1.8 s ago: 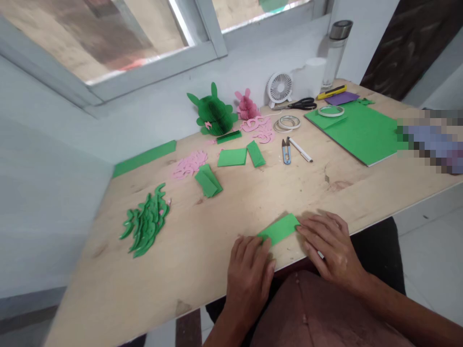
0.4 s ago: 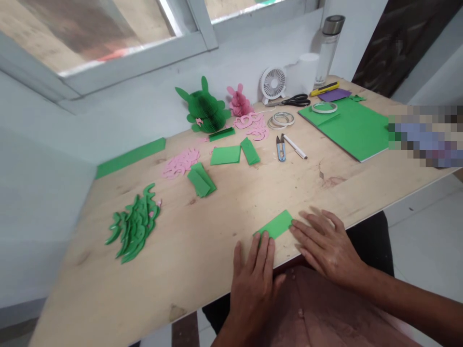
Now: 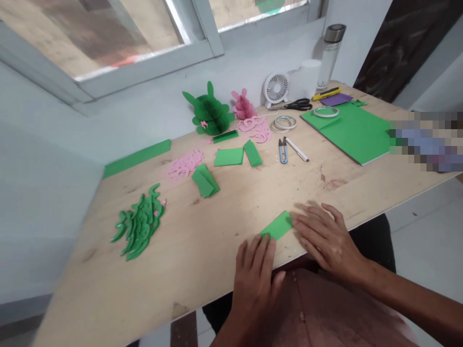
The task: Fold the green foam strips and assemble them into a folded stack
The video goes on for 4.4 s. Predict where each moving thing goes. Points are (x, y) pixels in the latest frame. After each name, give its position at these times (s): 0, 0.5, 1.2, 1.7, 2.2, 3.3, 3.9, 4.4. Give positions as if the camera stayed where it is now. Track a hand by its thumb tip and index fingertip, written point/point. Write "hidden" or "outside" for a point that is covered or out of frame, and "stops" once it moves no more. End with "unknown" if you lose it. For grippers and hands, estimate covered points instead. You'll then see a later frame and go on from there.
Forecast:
folded green strip: (277, 227) (271, 227) (240, 179) (236, 180) (241, 182) (237, 185) (251, 194) (238, 188)
left hand: (279, 269)/(276, 245) (260, 244)/(267, 237) (247, 177)/(251, 181) (248, 174)/(248, 175) (235, 166)/(242, 167) (232, 171)/(229, 172) (241, 174)/(243, 178) (226, 171)/(227, 176)
right hand: (305, 239)/(291, 227) (287, 222)/(279, 222) (255, 177)/(260, 186) (254, 178)/(252, 184) (256, 180)/(254, 185) (254, 185)/(256, 195) (253, 187)/(253, 197) (255, 188)/(260, 200)

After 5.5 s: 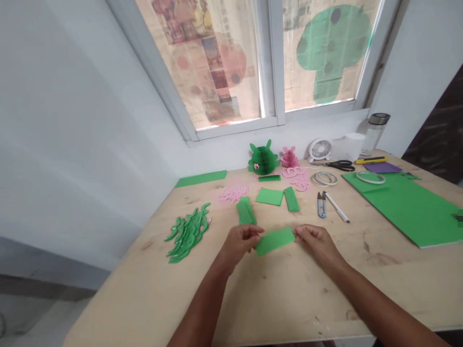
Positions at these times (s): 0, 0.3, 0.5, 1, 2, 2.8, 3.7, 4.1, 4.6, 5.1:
folded green strip: (275, 241) (241, 210) (246, 211) stops
green foam strip: (270, 197) (270, 197) (270, 197) (264, 196) (267, 199) (279, 235) (276, 231) (275, 230) (272, 229) (271, 229)
left hand: (261, 238)/(262, 232) (233, 217)/(233, 213) (236, 221)/(240, 216) (244, 222)/(249, 216) (253, 223)/(252, 216) (269, 245)/(273, 237) (283, 267)/(283, 241) stops
right hand: (297, 228)/(298, 243) (295, 232)/(296, 242) (294, 237)/(292, 244) (272, 205)/(272, 200) (279, 207)/(281, 213) (287, 239)/(291, 247) (287, 232)/(280, 227) (287, 234)/(281, 229) (285, 235)/(282, 233) (285, 234)/(280, 230)

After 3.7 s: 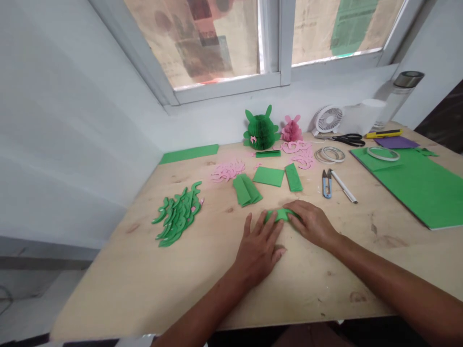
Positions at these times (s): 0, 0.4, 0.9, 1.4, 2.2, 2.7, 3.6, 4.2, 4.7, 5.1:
green foam strip: (279, 215) (276, 213) (273, 212) (271, 211) stops

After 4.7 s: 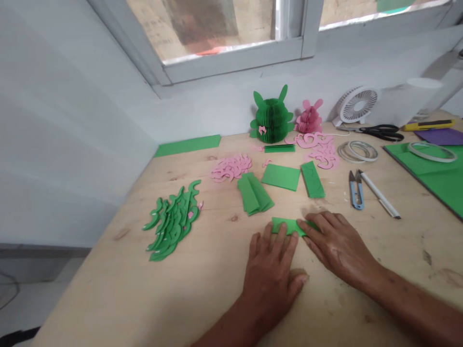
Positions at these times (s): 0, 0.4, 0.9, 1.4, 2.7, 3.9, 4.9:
green foam strip: (288, 227) (289, 226) (290, 227) (288, 226) (291, 227) (295, 211) (297, 218)
right hand: (307, 236)/(300, 228) (307, 237)/(300, 226) (307, 238)/(299, 225) (307, 244)/(299, 232) (299, 218)/(300, 220) (303, 210)/(305, 212) (299, 212)/(302, 215)

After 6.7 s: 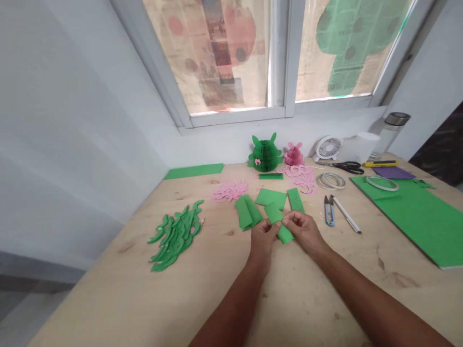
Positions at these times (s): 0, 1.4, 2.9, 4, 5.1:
green foam strip: (279, 223) (287, 227) (297, 237) (295, 233) (310, 218)
left hand: (283, 221)/(283, 225) (287, 225)/(285, 232) (294, 233)/(294, 241) (291, 229)/(290, 237) (298, 243)/(298, 249)
right hand: (283, 221)/(286, 225) (284, 222)/(289, 226) (290, 214)/(292, 218) (290, 217)/(291, 220) (306, 202)/(307, 206)

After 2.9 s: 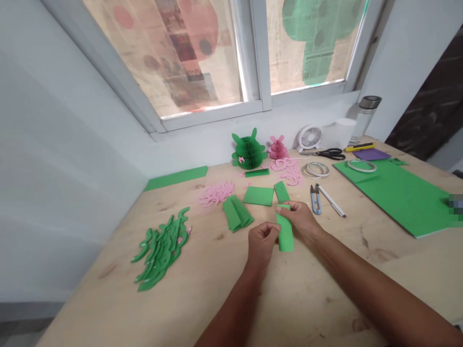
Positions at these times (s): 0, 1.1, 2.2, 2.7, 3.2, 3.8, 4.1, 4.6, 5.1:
green foam strip: (285, 230) (283, 227) (296, 210) (274, 219) (262, 211) (260, 211) (260, 211) (259, 211) (256, 216)
left hand: (281, 227)/(282, 235) (278, 224)/(279, 232) (286, 236)/(287, 242) (276, 222)/(273, 229) (265, 218)/(262, 220) (263, 217)/(260, 218) (269, 218)/(267, 219) stops
right hand: (276, 209)/(279, 212) (276, 212)/(277, 215) (290, 195)/(292, 199) (278, 205)/(278, 215) (272, 216)/(274, 223) (274, 216)/(274, 223) (273, 216)/(275, 222) (273, 216)/(274, 222) (271, 220)/(272, 227)

